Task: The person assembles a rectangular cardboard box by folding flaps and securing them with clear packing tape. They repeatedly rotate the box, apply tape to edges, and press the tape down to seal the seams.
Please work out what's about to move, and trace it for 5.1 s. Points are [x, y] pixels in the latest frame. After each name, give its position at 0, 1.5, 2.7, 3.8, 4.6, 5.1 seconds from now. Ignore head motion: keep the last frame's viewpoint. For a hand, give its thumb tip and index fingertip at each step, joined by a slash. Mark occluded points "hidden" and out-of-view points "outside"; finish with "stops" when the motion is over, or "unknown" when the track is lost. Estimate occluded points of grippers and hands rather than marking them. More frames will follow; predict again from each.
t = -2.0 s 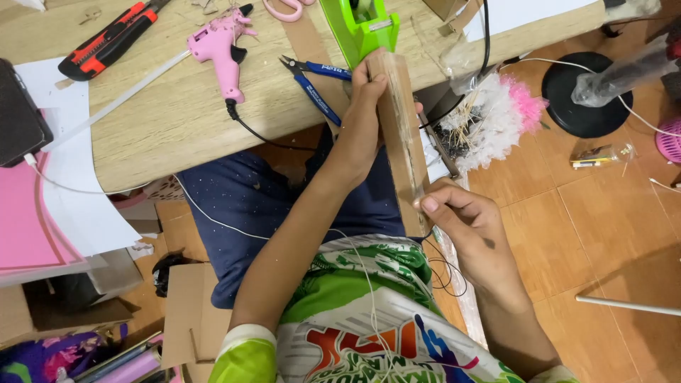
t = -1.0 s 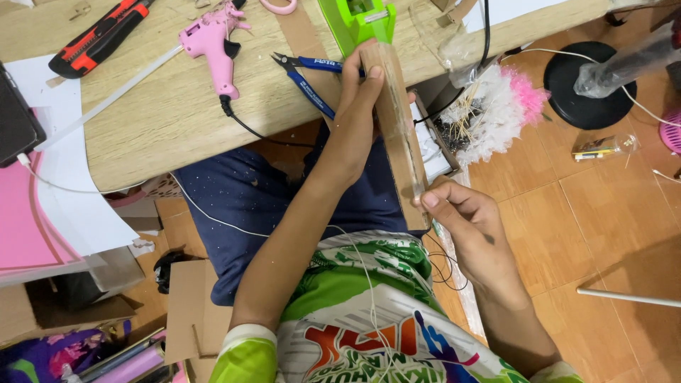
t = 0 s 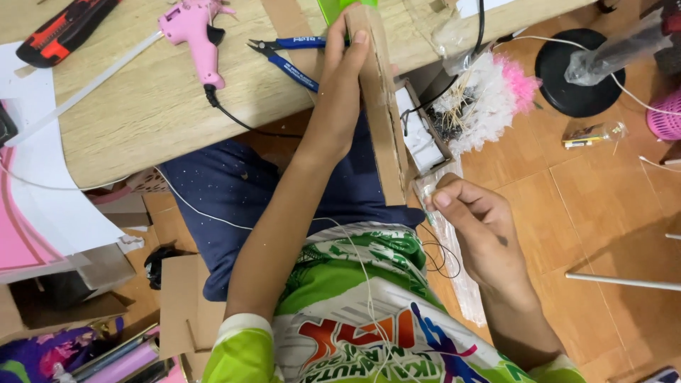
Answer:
long brown cardboard box: [381, 106] [288, 122] [360, 122] [361, 123] [356, 117] [356, 117]
long strip of clear tape: [419, 136] [384, 136] [388, 150] [388, 150] [387, 138] [388, 142]
left hand: [363, 39]/[362, 6] [291, 170]/[277, 143] [351, 156]/[344, 132] [355, 165]/[343, 137] [352, 161]/[338, 132] [352, 161]/[339, 133]
right hand: [438, 196]/[433, 207] [391, 213]/[388, 202] [402, 216]/[434, 199] [395, 210]/[415, 209] [394, 194]/[394, 197] [398, 206]/[394, 213]

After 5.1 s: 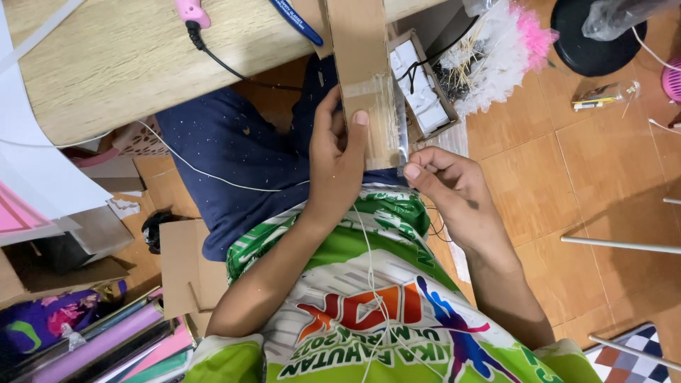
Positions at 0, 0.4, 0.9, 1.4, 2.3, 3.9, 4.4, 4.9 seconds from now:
long brown cardboard box: [363, 64] [368, 62] [368, 64] [369, 67] [364, 63] [358, 67] [356, 72] [299, 86]
long strip of clear tape: [399, 94] [399, 93] [398, 95] [397, 94] [391, 83] [391, 38] [397, 29] [324, 62]
left hand: [358, 116]/[342, 85] [360, 111]/[347, 79] [359, 112]/[346, 80] [360, 114]/[348, 82] [358, 119]/[349, 88] [385, 137]/[350, 81] [375, 141]/[345, 86] [321, 216]/[283, 118]
right hand: [408, 167]/[403, 174] [406, 167]/[402, 175] [405, 164]/[402, 173] [402, 166]/[400, 172] [398, 169]/[394, 151] outside outside unknown

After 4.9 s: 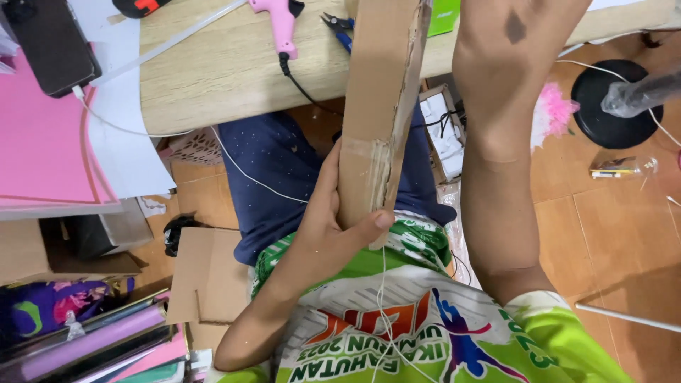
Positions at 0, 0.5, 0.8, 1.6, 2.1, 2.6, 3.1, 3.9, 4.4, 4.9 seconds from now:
long brown cardboard box: [381, 106] [334, 104] [312, 112] [313, 115] [277, 167] [287, 172] [310, 175] [295, 156] [290, 167] [294, 169]
long strip of clear tape: [405, 90] [355, 87] [333, 96] [336, 100] [297, 158] [302, 161] [337, 153] [326, 140] [320, 149] [325, 148]
left hand: [386, 211]/[355, 131] [348, 224]/[307, 139] [335, 228]/[293, 146] [345, 225]/[296, 141] [262, 99]/[273, 55] [284, 106]/[285, 55] [320, 142]/[271, 22] [336, 155]/[272, 58] [324, 145]/[277, 71] [327, 156]/[276, 72]

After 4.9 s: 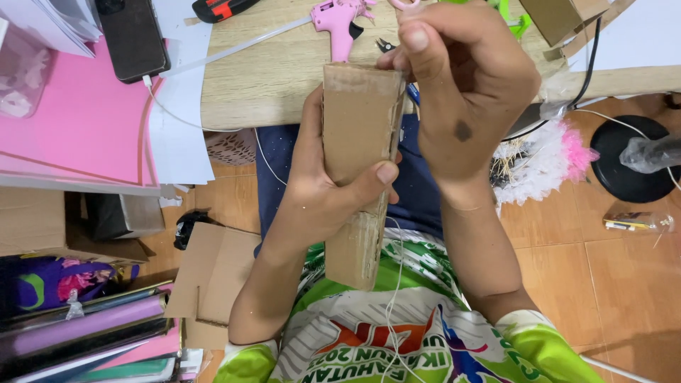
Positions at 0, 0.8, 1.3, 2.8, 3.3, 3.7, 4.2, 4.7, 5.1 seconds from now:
long brown cardboard box: [361, 172] [375, 172] [387, 163] [464, 107] [488, 88] [473, 93] [394, 156] [382, 151] [373, 160]
long strip of clear tape: [393, 157] [391, 161] [388, 155] [490, 107] [508, 88] [485, 90] [416, 156] [425, 144] [424, 168]
left hand: [394, 165]/[350, 85] [381, 135]/[384, 91] [403, 105]/[382, 47] [413, 244]/[409, 154] [414, 223]/[414, 157] [429, 162]/[415, 88] [432, 134]/[410, 64] [435, 141]/[415, 90] [422, 180]/[385, 105]
right hand: [418, 21]/[406, 28] [421, 17]/[412, 19] [428, 21]/[417, 30] outside/[607, 34] unknown

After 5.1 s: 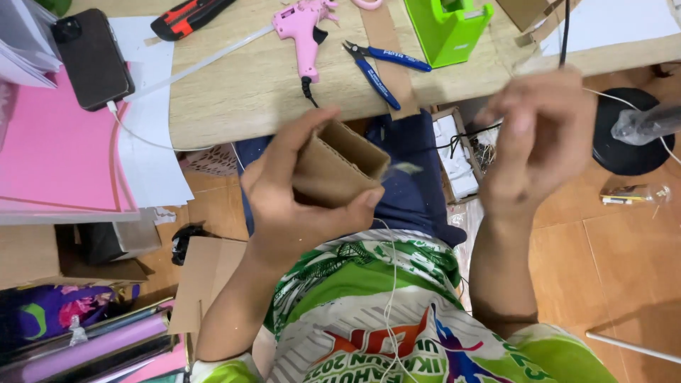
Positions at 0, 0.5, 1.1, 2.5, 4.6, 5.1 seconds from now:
long brown cardboard box: [330, 176] [332, 185] [351, 209] [355, 180] [377, 112] [390, 79]
long strip of clear tape: [383, 179] [384, 181] [401, 240] hidden hidden hidden
left hand: [383, 190]/[335, 117] [391, 195]/[325, 116] [409, 245]/[377, 143] [400, 202]/[408, 109] [421, 132]/[446, 71] [438, 91]/[457, 38]
right hand: [513, 115]/[502, 103] [409, 226]/[396, 183] [407, 241]/[400, 226] [447, 160]/[435, 172] outside/[481, 7] outside/[501, 15]

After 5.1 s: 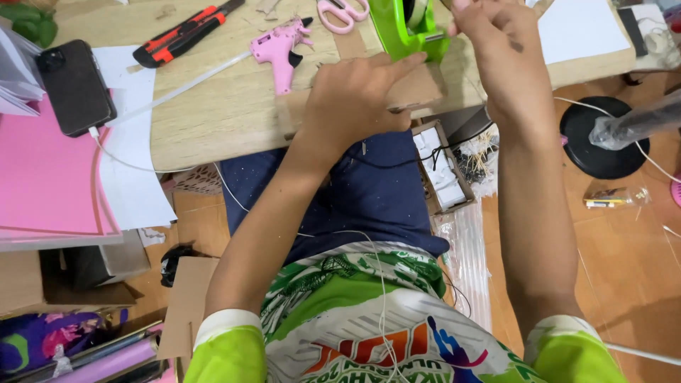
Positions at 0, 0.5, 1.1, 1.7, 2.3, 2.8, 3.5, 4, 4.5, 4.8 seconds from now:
long brown cardboard box: [362, 98] [347, 114] [351, 106] [354, 104] [357, 106] [358, 106] [347, 103] [347, 104] [351, 109] [319, 141]
short strip of clear tape: [450, 30] [436, 117] [433, 114] [435, 113] [434, 105] [434, 99] [433, 80] [430, 86] [432, 95] [417, 123]
left hand: [408, 108]/[419, 59] [386, 125]/[395, 87] [386, 112]/[399, 82] [393, 114]/[405, 78] [419, 119]/[410, 80] [414, 119]/[407, 80] [400, 130]/[394, 76] [399, 132]/[398, 79] [402, 133]/[406, 83] [392, 162]/[379, 111]
right hand: [459, 2]/[456, 39] [447, 121]/[437, 140] [441, 124]/[430, 141] [442, 125]/[433, 142] [437, 121]/[436, 120] [444, 144]/[442, 118] [445, 44]/[423, 63] [431, 46]/[420, 67] [434, 61]/[431, 73] [428, 82]/[422, 89]

